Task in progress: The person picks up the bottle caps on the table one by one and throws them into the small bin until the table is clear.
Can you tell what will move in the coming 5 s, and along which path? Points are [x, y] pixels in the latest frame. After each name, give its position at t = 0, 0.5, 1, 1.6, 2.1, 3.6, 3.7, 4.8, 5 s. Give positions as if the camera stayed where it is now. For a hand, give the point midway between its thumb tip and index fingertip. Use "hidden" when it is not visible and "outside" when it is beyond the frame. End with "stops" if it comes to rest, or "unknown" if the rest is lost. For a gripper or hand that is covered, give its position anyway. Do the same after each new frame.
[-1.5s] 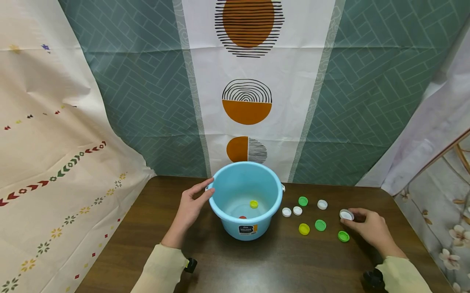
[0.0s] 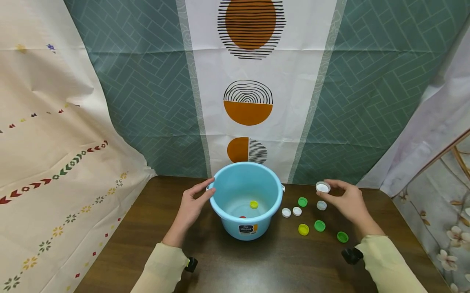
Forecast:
large white bottle cap: [323, 187] [311, 181] [296, 171] [275, 164] [256, 167] [237, 174] [237, 185] hidden hidden
right hand: [321, 188] [308, 182] [293, 172] [271, 165] [253, 167] [234, 175] [234, 174] [257, 166] [273, 165]

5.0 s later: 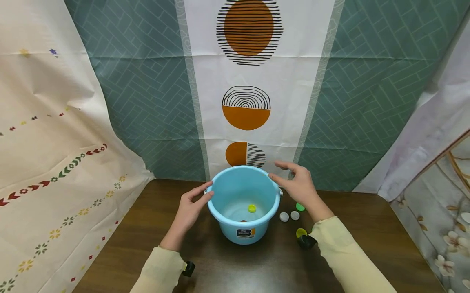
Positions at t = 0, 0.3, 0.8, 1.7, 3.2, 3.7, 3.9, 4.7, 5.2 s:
lime green bottle cap: [340, 241] [340, 241] [340, 241] [340, 241] [340, 240] [339, 229] [336, 221] [322, 198] [308, 188]
right hand: [271, 170] [294, 173] [320, 186] [343, 223] [336, 242] [335, 229] [333, 222] [320, 199] [306, 189]

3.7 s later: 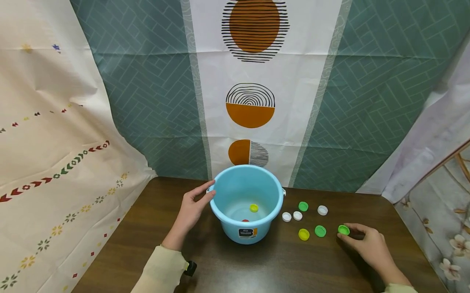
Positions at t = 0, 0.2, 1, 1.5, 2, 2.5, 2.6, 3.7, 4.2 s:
lime green bottle cap: [344, 230] [340, 222] [326, 199] [313, 188] [299, 179] [277, 175] [272, 174] [245, 175] [240, 175]
right hand: [339, 230] [337, 222] [324, 199] [310, 189] [296, 180] [274, 176] [269, 175] [241, 177] [236, 177]

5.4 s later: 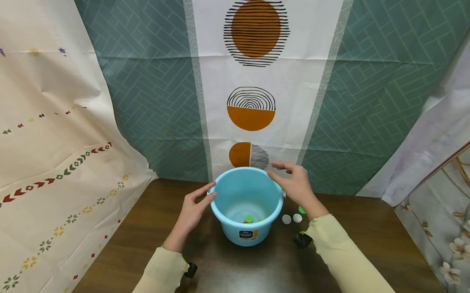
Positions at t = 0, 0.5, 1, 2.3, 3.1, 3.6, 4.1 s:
green bottle cap: [320, 234] [320, 234] [320, 234] [320, 233] [320, 231] [323, 225] [321, 212]
right hand: [268, 169] [306, 177] [324, 200] [318, 232] [317, 233] [321, 225] [319, 213]

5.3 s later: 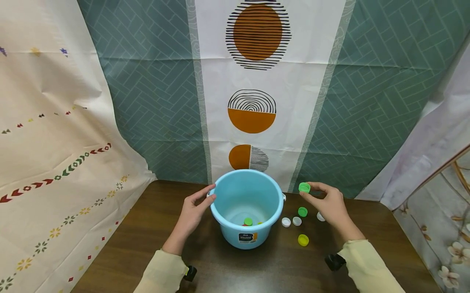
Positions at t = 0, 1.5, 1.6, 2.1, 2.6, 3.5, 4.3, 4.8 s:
green bottle cap: [304, 188] [263, 172] [260, 171] [251, 174] [247, 176] [263, 216] stops
right hand: [303, 189] [260, 172] [258, 172] [248, 174] [244, 177] [243, 177] [254, 173] [287, 172]

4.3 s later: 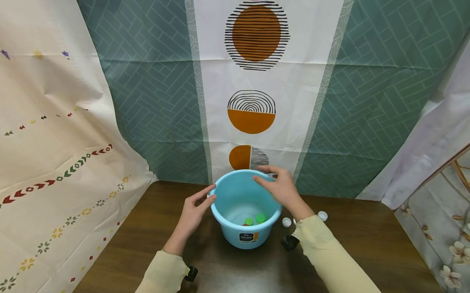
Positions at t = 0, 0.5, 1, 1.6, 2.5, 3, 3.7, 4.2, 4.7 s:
right hand: [254, 173] [287, 172] [311, 181] [324, 197] [323, 209] [320, 211] [320, 215] [323, 215] [325, 210]

